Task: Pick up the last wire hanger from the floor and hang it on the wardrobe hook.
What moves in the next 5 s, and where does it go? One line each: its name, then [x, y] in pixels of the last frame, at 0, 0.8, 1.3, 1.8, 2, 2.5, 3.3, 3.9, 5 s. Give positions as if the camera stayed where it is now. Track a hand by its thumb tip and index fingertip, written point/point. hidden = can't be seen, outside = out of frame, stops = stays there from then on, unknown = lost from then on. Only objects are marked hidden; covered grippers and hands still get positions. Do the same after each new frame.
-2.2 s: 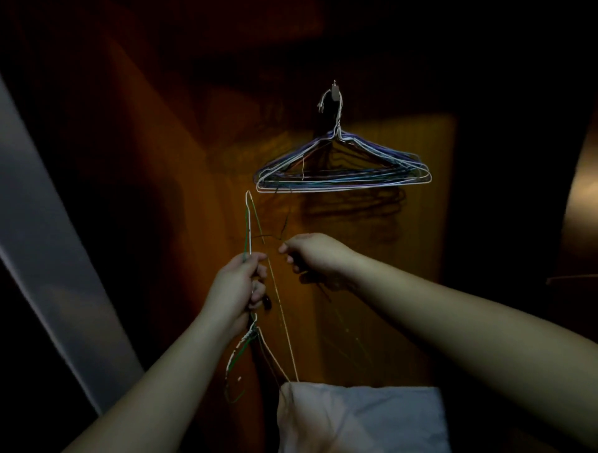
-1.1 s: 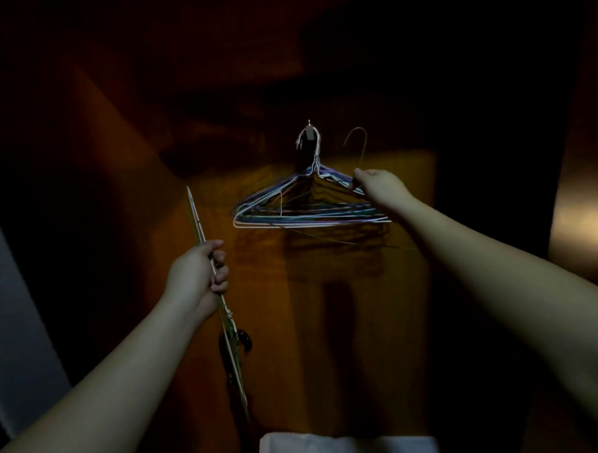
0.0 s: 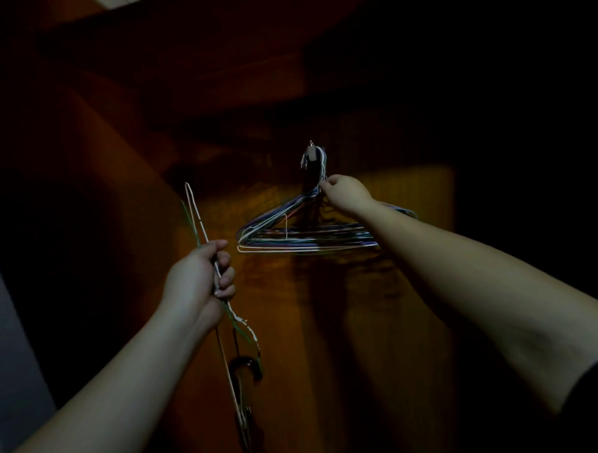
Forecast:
white wire hanger: [219, 304] [218, 310] [224, 321] [228, 352] [248, 342] [290, 351] [347, 319] [370, 231] [319, 221]
green wire hanger: [217, 304] [210, 318] [215, 336] [209, 366] [209, 366] [226, 368] [206, 364] [232, 326] [240, 304]
left hand: [219, 245]/[227, 243] [216, 254]/[225, 252] [213, 271]/[225, 270] [208, 287]/[221, 284] [211, 292]/[223, 289] [229, 309]/[242, 309] [201, 293]/[212, 294] [221, 258]/[224, 253] [234, 237]/[242, 229]
right hand: [322, 180]/[322, 186] [319, 181]/[333, 178] [251, 317]/[242, 311] [237, 369]/[237, 379] [252, 346]/[242, 322] [275, 305]/[265, 312] [337, 246]/[335, 263] [361, 168]/[363, 177] [320, 165]/[319, 167]

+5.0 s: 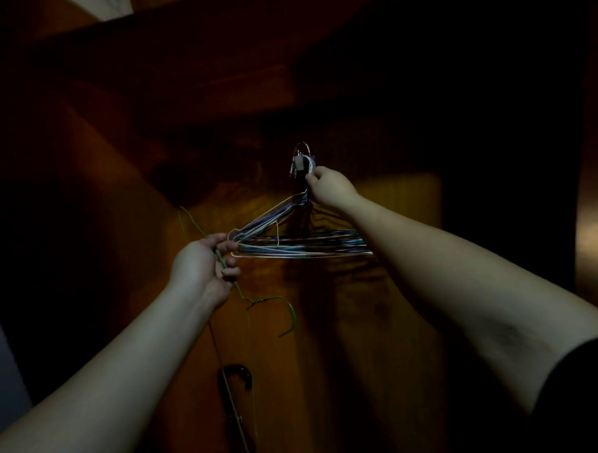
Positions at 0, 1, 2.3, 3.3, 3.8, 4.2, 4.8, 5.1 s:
green wire hanger: [226, 313] [230, 318] [281, 342] [325, 247] [318, 217] [312, 233] hidden hidden
left hand: [221, 246]/[229, 238] [224, 251]/[230, 244] [252, 265]/[267, 265] [246, 245]/[255, 249] [248, 214]/[253, 216] [241, 233]/[240, 232] [260, 229]/[247, 215] [256, 236]/[257, 215]
right hand: [308, 174]/[308, 176] [310, 183]/[312, 190] [266, 311]/[265, 304] [326, 183]/[329, 193] [318, 162]/[321, 167] [308, 185]/[311, 188] [323, 209]/[331, 184] [346, 225]/[342, 198]

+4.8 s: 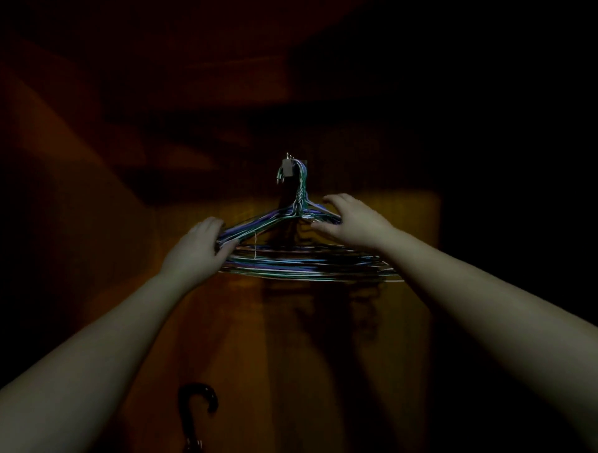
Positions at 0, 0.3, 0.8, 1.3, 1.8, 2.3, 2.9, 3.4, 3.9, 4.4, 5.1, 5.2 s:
left hand: [237, 239]/[223, 221] [233, 246]/[235, 222] [237, 252]/[229, 222] [226, 291]/[215, 263] outside outside unknown
right hand: [311, 223]/[323, 194] [336, 242]/[334, 211] [338, 242]/[338, 214] [353, 269]/[364, 242] outside unknown

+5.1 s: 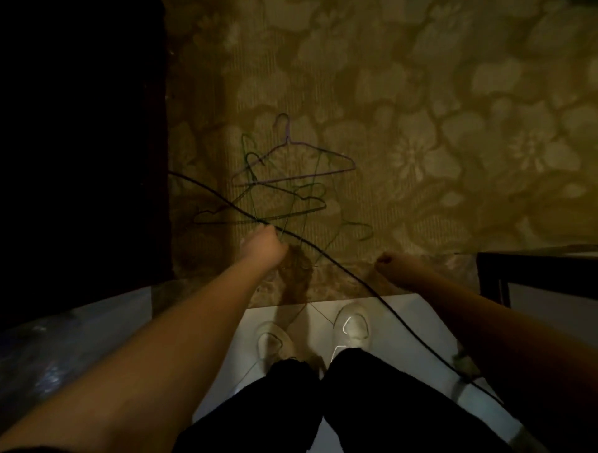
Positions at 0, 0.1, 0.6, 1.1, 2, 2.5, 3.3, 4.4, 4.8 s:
purple wire hanger: [293, 162] [293, 162] [293, 162] [293, 162] [288, 130] [309, 132] [438, 96] hidden hidden
light green wire hanger: [322, 217] [322, 217] [322, 220] [319, 208] [312, 218] [281, 212] [283, 148] outside outside
bunch of black and green wire hangers: [262, 201] [262, 201] [264, 203] [269, 206] [275, 212] [267, 210] [293, 198] hidden hidden
left hand: [285, 240]/[275, 234] [291, 232]/[278, 225] [294, 220]/[286, 209] [310, 216]/[296, 212] [299, 205]/[291, 205] [287, 177]/[287, 189] [298, 86]/[317, 80] unknown
right hand: [374, 265]/[374, 272] [366, 257]/[367, 260] [360, 227]/[364, 220] [350, 207]/[347, 212] [347, 137]/[350, 120] [355, 162]/[362, 157] [464, 164]/[454, 205] unknown

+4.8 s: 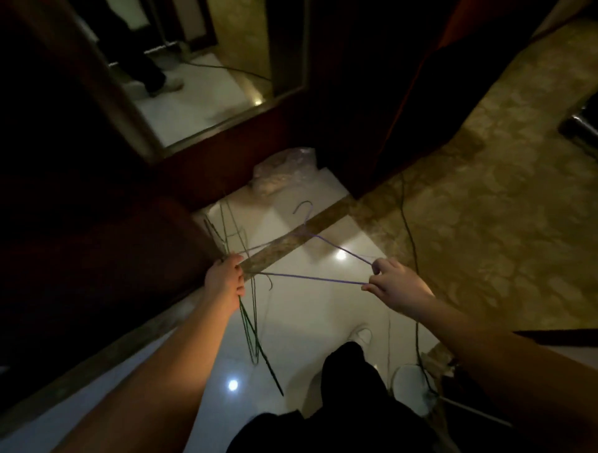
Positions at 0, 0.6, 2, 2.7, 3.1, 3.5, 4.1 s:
purple wire hanger: [306, 257] [88, 396] hidden hidden hidden hidden hidden
light green wire hanger: [245, 276] outside hidden hidden hidden hidden hidden
bunch of black and green wire hangers: [239, 299] outside hidden hidden hidden hidden hidden
left hand: [235, 257]/[245, 259] outside unknown
right hand: [361, 284]/[369, 285] [185, 371]/[207, 349] outside unknown

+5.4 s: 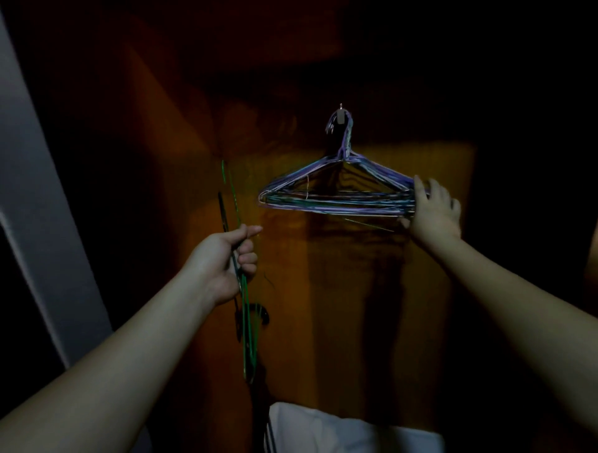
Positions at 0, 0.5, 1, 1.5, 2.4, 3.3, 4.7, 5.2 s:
light green wire hanger: [250, 262] [260, 297] [258, 314] [254, 325] [306, 369] [332, 309] [378, 219] [363, 171]
bunch of black and green wire hangers: [239, 280] [226, 317] [210, 357] [206, 370] [212, 380] [223, 370] [239, 280] [244, 252]
left hand: [249, 227]/[263, 229] [240, 262]/[254, 263] [220, 298]/[235, 299] [211, 307]/[227, 310] [219, 320]/[233, 325] [237, 297]/[260, 312] [238, 217]/[253, 226] [246, 184]/[262, 189]
right hand: [399, 219]/[419, 176] [266, 317]/[262, 332] [275, 328]/[264, 330] [283, 333]/[272, 354] [312, 308]/[296, 327] [334, 259]/[322, 265] [396, 169]/[392, 184] [372, 119]/[375, 123]

